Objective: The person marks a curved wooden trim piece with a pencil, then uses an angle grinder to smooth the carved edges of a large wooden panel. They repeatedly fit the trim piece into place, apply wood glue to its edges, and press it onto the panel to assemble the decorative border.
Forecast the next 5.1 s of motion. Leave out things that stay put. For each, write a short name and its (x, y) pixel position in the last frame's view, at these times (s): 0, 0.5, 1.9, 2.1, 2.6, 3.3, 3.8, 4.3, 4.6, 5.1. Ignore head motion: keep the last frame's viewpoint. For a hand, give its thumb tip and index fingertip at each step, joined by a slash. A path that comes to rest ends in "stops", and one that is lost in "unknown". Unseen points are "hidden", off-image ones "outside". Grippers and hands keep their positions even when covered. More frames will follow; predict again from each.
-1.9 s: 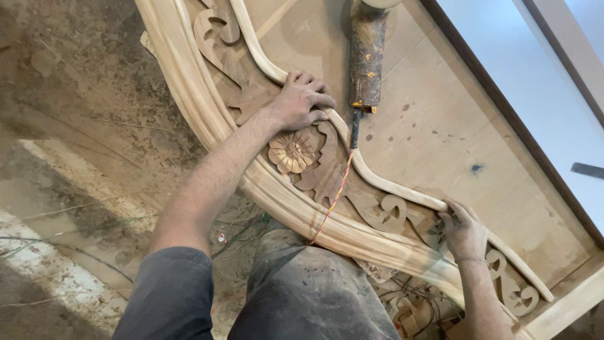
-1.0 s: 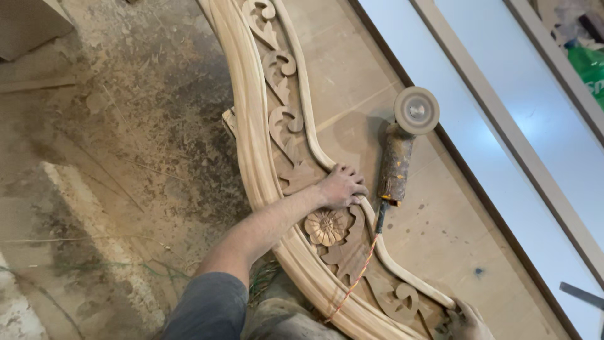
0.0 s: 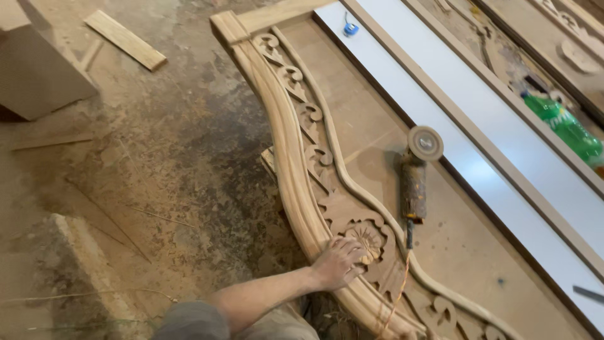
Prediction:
curved wooden trim piece: (343, 174) (343, 174) (343, 174) (338, 174) (336, 179) (333, 187) (337, 189) (339, 185) stops
curved wooden trim piece: (422, 277) (422, 277) (422, 277) (433, 279) (427, 280) (423, 282) (430, 282) (434, 276) stops
left hand: (364, 272)/(368, 253) (286, 252)/(290, 243) (335, 210)/(336, 205) (361, 213)/(363, 206) (377, 230)/(381, 225) (380, 235)/(387, 226) (379, 235)/(389, 221) (320, 130)/(329, 128) (321, 134)/(328, 131) (317, 136)/(322, 132)
right hand: (418, 292)/(434, 286) (417, 236)/(444, 235) (426, 239)/(443, 234) (394, 242)/(405, 232) (380, 237)/(386, 229) (382, 241)/(388, 231) (383, 237)/(389, 227) (384, 227)/(391, 224) (385, 225)/(392, 221) (383, 230)/(391, 226)

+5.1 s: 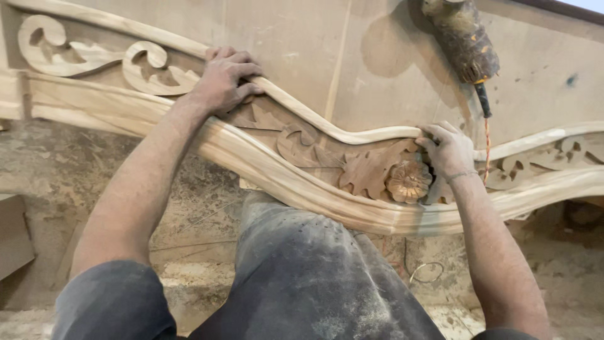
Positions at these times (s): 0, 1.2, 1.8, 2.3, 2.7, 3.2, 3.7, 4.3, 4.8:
curved wooden trim piece: (335, 132) (343, 133) (345, 130) (345, 131) (335, 133) (326, 128) (375, 109) (325, 187) (419, 227)
left hand: (262, 92)/(260, 75) (273, 90)/(271, 75) (278, 89)/(278, 73) (278, 87)/(278, 72) (270, 88)/(270, 77) (300, 114)/(300, 89) (363, 135)/(363, 116) (308, 198)/(320, 175) (426, 252)/(424, 230)
right hand: (415, 137)/(420, 125) (419, 138)/(425, 125) (422, 133)/(427, 119) (421, 134)/(427, 119) (416, 136)/(421, 125) (440, 144)/(453, 122) (441, 142)/(451, 125) (421, 263)/(419, 218) (474, 268)/(476, 266)

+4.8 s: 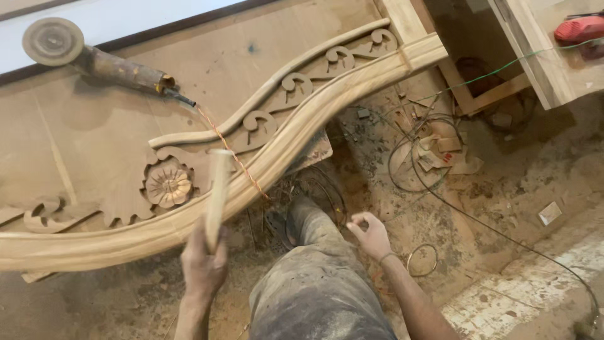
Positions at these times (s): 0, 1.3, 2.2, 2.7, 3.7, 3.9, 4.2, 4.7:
curved wooden trim piece: (214, 217) (299, 42) outside outside outside (296, 3) (316, 172) (249, 306)
white plastic glue tub: outside outside outside outside (397, 45) (434, 81) (391, 103) (283, 121)
left hand: (220, 234)/(206, 217) (308, 28)/(295, 2) outside outside outside outside (324, 170)/(300, 162) (245, 297)/(240, 303)
right hand: (347, 223)/(353, 221) (474, 55)/(468, 59) outside outside (426, 34)/(429, 23) (433, 74)/(437, 67) (412, 117)/(415, 109) (313, 122)/(311, 114)

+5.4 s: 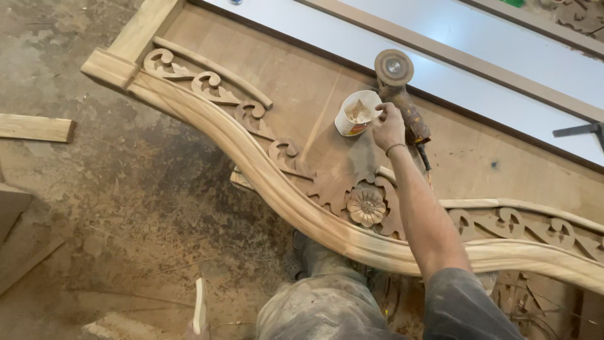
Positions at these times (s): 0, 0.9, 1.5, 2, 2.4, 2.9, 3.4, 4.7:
curved wooden trim piece: (198, 316) (162, 222) (150, 181) (142, 187) (189, 125) (233, 117) (251, 127) (237, 71)
white plastic glue tub: (359, 113) (355, 114) (346, 116) (342, 127) stops
flat wooden glue stick: (363, 110) (364, 112) (358, 112) (397, 143) (375, 142) (331, 108) (325, 91) (250, 175)
left hand: (219, 302)/(205, 296) (178, 212)/(169, 211) (168, 171)/(159, 175) (156, 186)/(156, 189) (186, 121)/(200, 137) (235, 96)/(250, 108) (252, 105)/(268, 115) (230, 31)/(244, 50)
right hand: (369, 113)/(375, 102) (370, 110)/(374, 108) (361, 107)/(366, 107) (415, 154)/(422, 152) (363, 170)/(366, 162) (340, 130)/(339, 116) (326, 115)/(334, 97) (266, 189)/(267, 173)

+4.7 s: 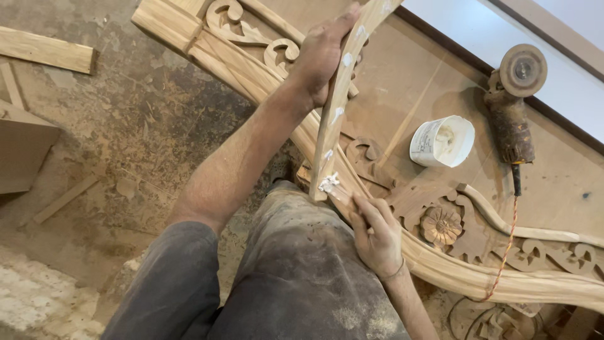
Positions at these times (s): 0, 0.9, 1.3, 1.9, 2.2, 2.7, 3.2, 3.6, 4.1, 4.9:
curved wooden trim piece: (345, 66) (341, 77) (346, 100) (340, 110) (335, 111) (325, 108) (319, 103) (313, 115) (340, 149) (352, 147)
flat wooden glue stick: (342, 195) (343, 150) (394, 112) (428, 111) (453, 104) (390, 111) (364, 119) (456, 168) (449, 171) (471, 169)
left hand: (352, 10)/(362, 38) (351, 42)/(358, 63) (364, 71)/(370, 89) (356, 86)/(367, 99) (351, 88)/(364, 99) (340, 85)/(353, 96) (334, 81)/(337, 101) (310, 124)/(317, 106) (339, 161)/(343, 136) (369, 172)/(372, 147)
right hand: (356, 213)/(360, 196) (361, 168)/(366, 149) (391, 138)/(407, 120) (420, 142)/(431, 128) (438, 137)/(445, 121) (391, 138)/(404, 120) (366, 149)/(375, 133) (449, 198)/(459, 179) (445, 200)/(457, 181) (476, 185)/(479, 177)

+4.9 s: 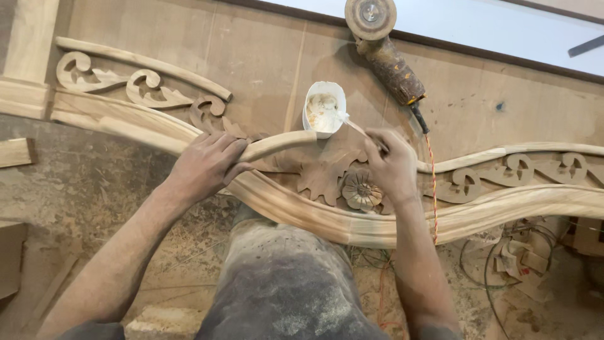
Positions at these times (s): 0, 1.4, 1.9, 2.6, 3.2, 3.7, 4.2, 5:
curved wooden trim piece: (222, 151) (203, 222) (274, 159) (283, 145) (288, 142) stops
curved wooden trim piece: (436, 167) (436, 167) (436, 167) (436, 167) (436, 167) (436, 167) (443, 160) (424, 163)
flat wooden glue stick: (357, 127) (340, 81) stops
left hand: (251, 169)/(244, 143) (245, 237)/(245, 220) (307, 173)/(311, 159) (315, 161)/(317, 148) (318, 157)/(321, 146) (316, 158)/(324, 142) (329, 157)/(333, 139) (289, 202)/(289, 183)
right hand: (369, 140)/(370, 131) (381, 218)/(413, 206) (377, 187)/(398, 176) (373, 180)/(394, 171) (379, 177)/(399, 167) (385, 167)/(400, 155) (401, 147)/(404, 134) (390, 175)/(386, 155)

